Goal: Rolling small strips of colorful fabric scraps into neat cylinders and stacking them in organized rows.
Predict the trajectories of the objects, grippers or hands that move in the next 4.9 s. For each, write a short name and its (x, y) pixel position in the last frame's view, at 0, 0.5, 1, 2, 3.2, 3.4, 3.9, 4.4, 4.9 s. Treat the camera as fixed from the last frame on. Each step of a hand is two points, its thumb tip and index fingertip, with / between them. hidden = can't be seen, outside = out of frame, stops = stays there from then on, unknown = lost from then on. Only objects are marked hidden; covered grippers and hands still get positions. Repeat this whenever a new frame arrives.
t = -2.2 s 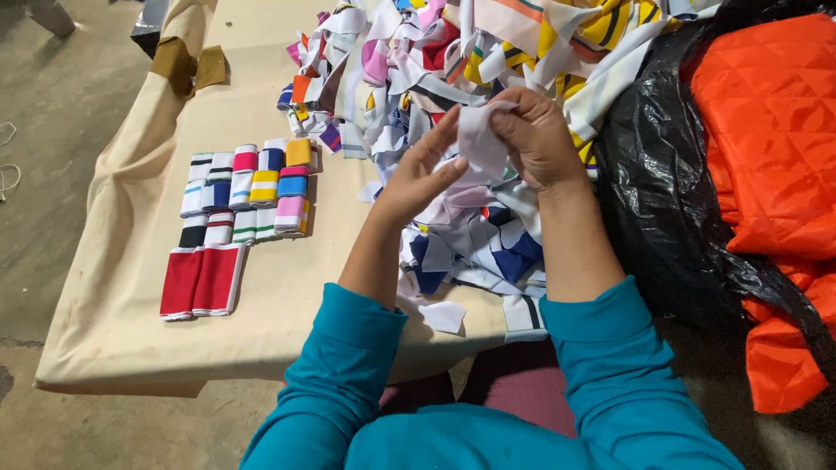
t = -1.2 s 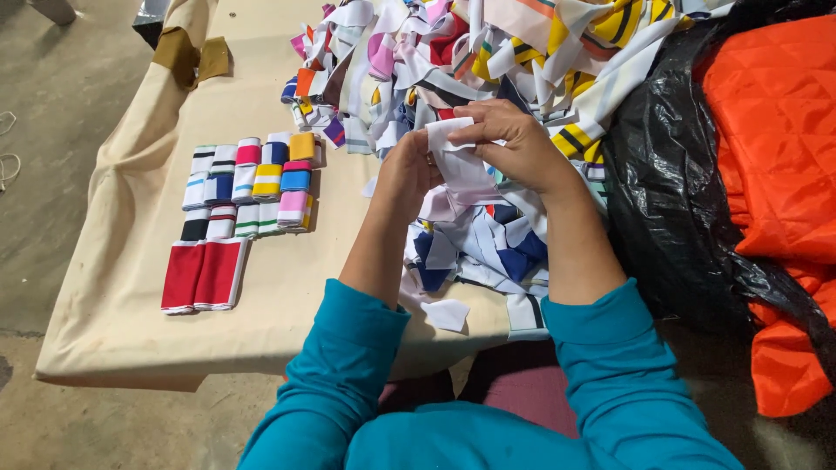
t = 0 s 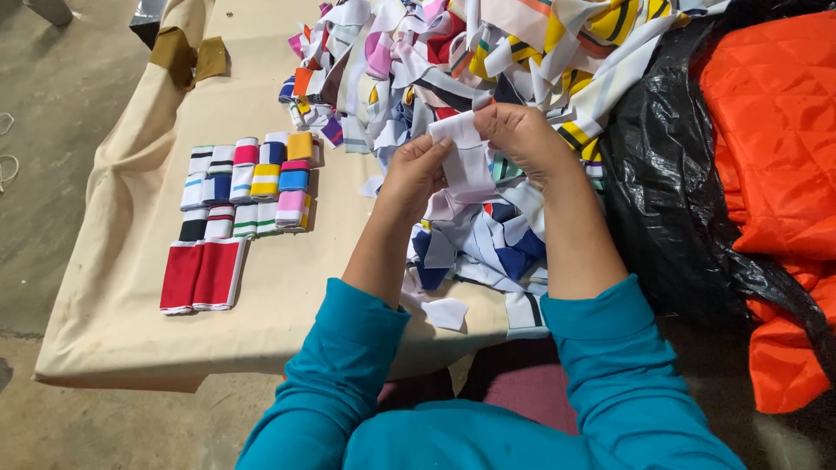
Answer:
left hand: (451, 141)/(460, 136) (465, 146)/(474, 148) (446, 137)/(461, 146) (455, 150)/(464, 133) (461, 151)/(469, 159) (448, 141)/(462, 148) (444, 142)/(453, 141) (457, 145)/(458, 115) (454, 140)/(448, 107)
right hand: (472, 117)/(466, 126) (472, 130)/(468, 115) (466, 142)/(464, 127) (477, 112)/(462, 119) (467, 124)/(468, 115) (461, 132)/(463, 119) (476, 143)/(456, 130) (465, 127)/(464, 140) (457, 131)/(453, 128)

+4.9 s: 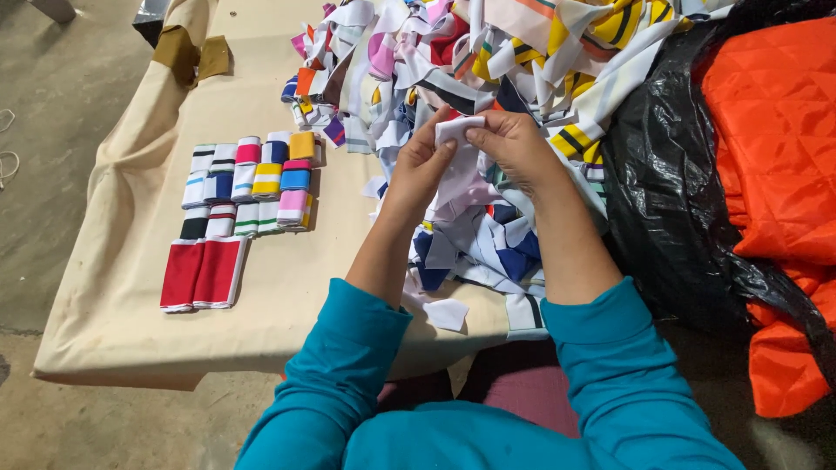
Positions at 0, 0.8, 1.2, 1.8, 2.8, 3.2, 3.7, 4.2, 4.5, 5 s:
left hand: (457, 141)/(451, 109) (448, 137)/(461, 147) (447, 134)/(459, 148) (439, 132)/(453, 133) (461, 141)/(433, 96) (465, 151)/(472, 153) (436, 139)/(447, 148) (449, 138)/(455, 138) (450, 133)/(455, 114) (458, 145)/(460, 126)
right hand: (461, 132)/(456, 129) (457, 121)/(457, 130) (454, 130)/(457, 130) (470, 151)/(456, 139) (459, 140)/(454, 130) (469, 123)/(464, 112) (465, 143)/(454, 129) (479, 139)/(447, 121) (483, 115)/(457, 113) (463, 115)/(458, 114)

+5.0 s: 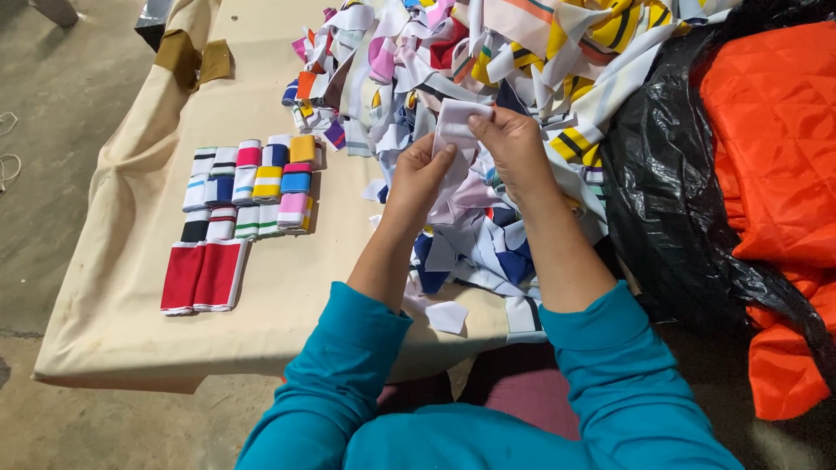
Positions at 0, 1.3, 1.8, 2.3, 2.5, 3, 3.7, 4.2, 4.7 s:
long white fabric strip: (460, 138) (444, 146) (439, 156) (440, 152) (437, 138) (427, 123) (399, 148) (435, 180) (441, 176)
left hand: (458, 147)/(459, 128) (448, 134)/(457, 153) (448, 133)/(457, 142) (437, 136)/(449, 139) (429, 128)/(443, 131) (416, 104)/(435, 90) (376, 101)/(385, 111) (447, 145)/(454, 153) (459, 158)/(462, 170)
right hand: (463, 118)/(457, 116) (443, 136)/(447, 138) (452, 146)/(451, 132) (458, 134)/(447, 113) (454, 155)/(451, 99) (425, 174)/(417, 188) (441, 170)/(424, 175) (439, 162)/(436, 137) (456, 138)/(459, 125)

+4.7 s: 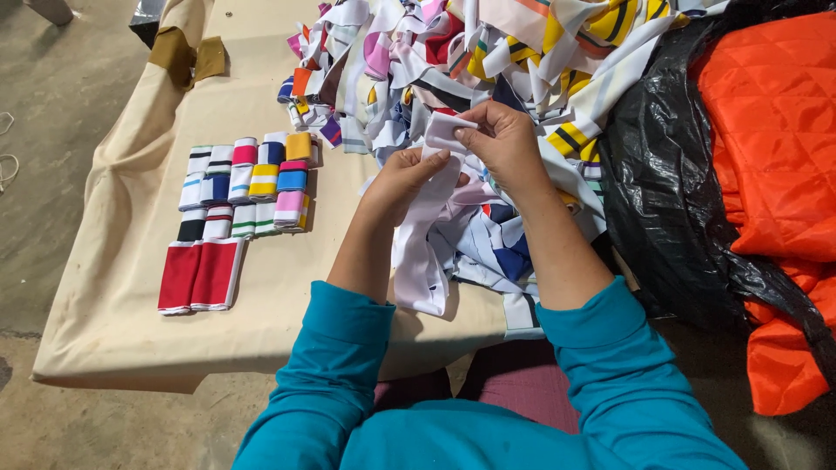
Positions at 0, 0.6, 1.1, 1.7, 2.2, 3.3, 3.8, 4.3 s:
left hand: (456, 154)/(459, 166) (413, 123)/(447, 141) (422, 134)/(432, 142) (434, 133)/(437, 114) (433, 145)/(440, 158) (435, 134)/(443, 133) (435, 147)/(446, 153) (428, 141)/(441, 149)
right hand: (453, 134)/(455, 121) (450, 138)/(441, 128) (429, 153)/(425, 141) (441, 141)/(440, 128) (443, 141)/(444, 126) (433, 143)/(431, 133) (444, 134)/(445, 119) (455, 146)/(433, 129)

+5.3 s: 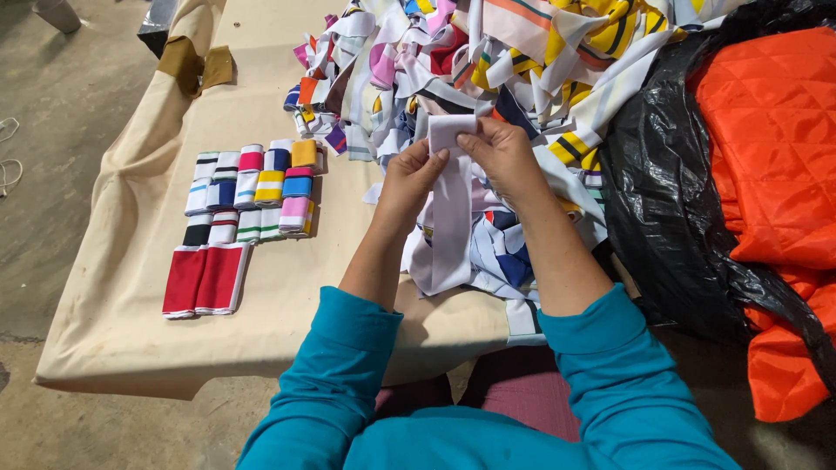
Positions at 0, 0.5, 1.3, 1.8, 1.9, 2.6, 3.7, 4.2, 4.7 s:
left hand: (449, 150)/(453, 139) (424, 147)/(445, 153) (442, 142)/(449, 138) (442, 156)/(449, 161) (443, 156)/(450, 162) (433, 151)/(443, 156) (442, 155)/(451, 158) (427, 147)/(439, 156) (443, 145)/(448, 139)
right hand: (454, 138)/(450, 128) (447, 150)/(447, 133) (441, 154)/(437, 142) (447, 145)/(450, 133) (446, 147)/(450, 134) (464, 140)/(441, 127) (452, 144)/(455, 127) (458, 150)/(442, 137) (445, 153)/(442, 137)

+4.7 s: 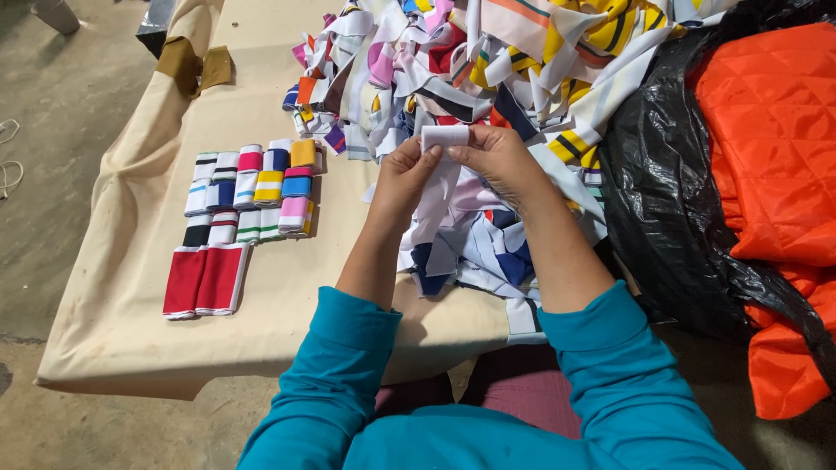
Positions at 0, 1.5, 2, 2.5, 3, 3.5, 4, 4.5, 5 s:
long white fabric strip: (443, 162) (440, 157) (443, 154) (448, 145) (445, 146) (437, 148) (438, 147) (436, 171) (439, 182)
left hand: (442, 143)/(447, 137) (437, 144)/(444, 142) (440, 144)/(445, 133) (446, 158)/(455, 159) (442, 145)/(447, 143) (440, 145)/(448, 146) (437, 142)/(448, 146) (431, 150)/(439, 153) (429, 170)/(430, 199)
right hand: (443, 151)/(441, 135) (460, 132)/(452, 124) (447, 144)/(444, 137) (452, 130)/(455, 123) (445, 134)/(451, 129) (446, 142)/(441, 135) (445, 145)/(438, 134) (450, 151)/(436, 143) (457, 152)/(451, 146)

